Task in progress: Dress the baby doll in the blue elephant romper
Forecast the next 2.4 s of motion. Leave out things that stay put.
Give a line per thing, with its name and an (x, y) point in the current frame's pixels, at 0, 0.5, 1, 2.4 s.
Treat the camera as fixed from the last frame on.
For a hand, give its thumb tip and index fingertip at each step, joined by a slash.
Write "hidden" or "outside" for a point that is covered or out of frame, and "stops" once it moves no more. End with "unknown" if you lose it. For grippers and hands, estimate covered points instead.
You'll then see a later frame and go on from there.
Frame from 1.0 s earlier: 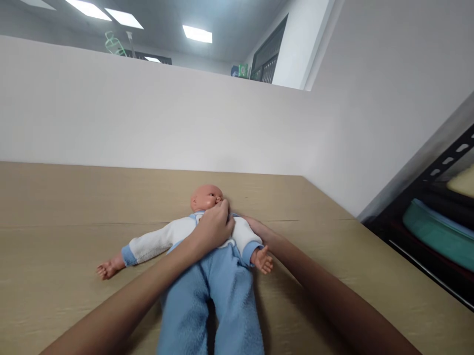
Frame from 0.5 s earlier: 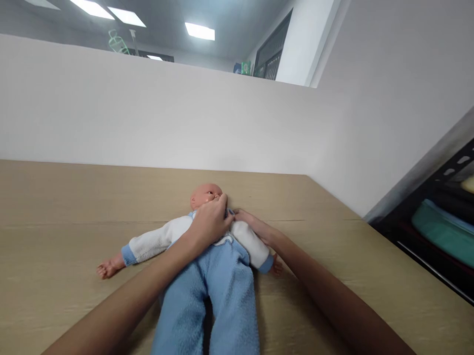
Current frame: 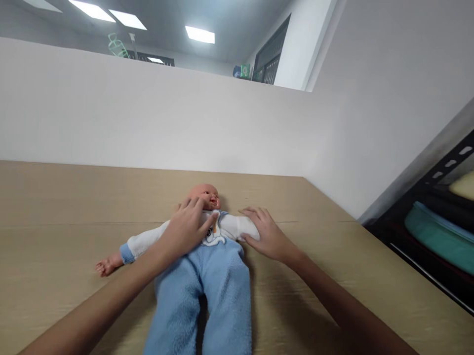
left hand: (215, 214)/(211, 210) (172, 252)/(172, 254) (170, 249)/(175, 252) (254, 245)/(252, 226)
right hand: (243, 235)/(238, 216) (236, 235)/(238, 239) (236, 237)/(235, 235) (264, 250)/(265, 249)

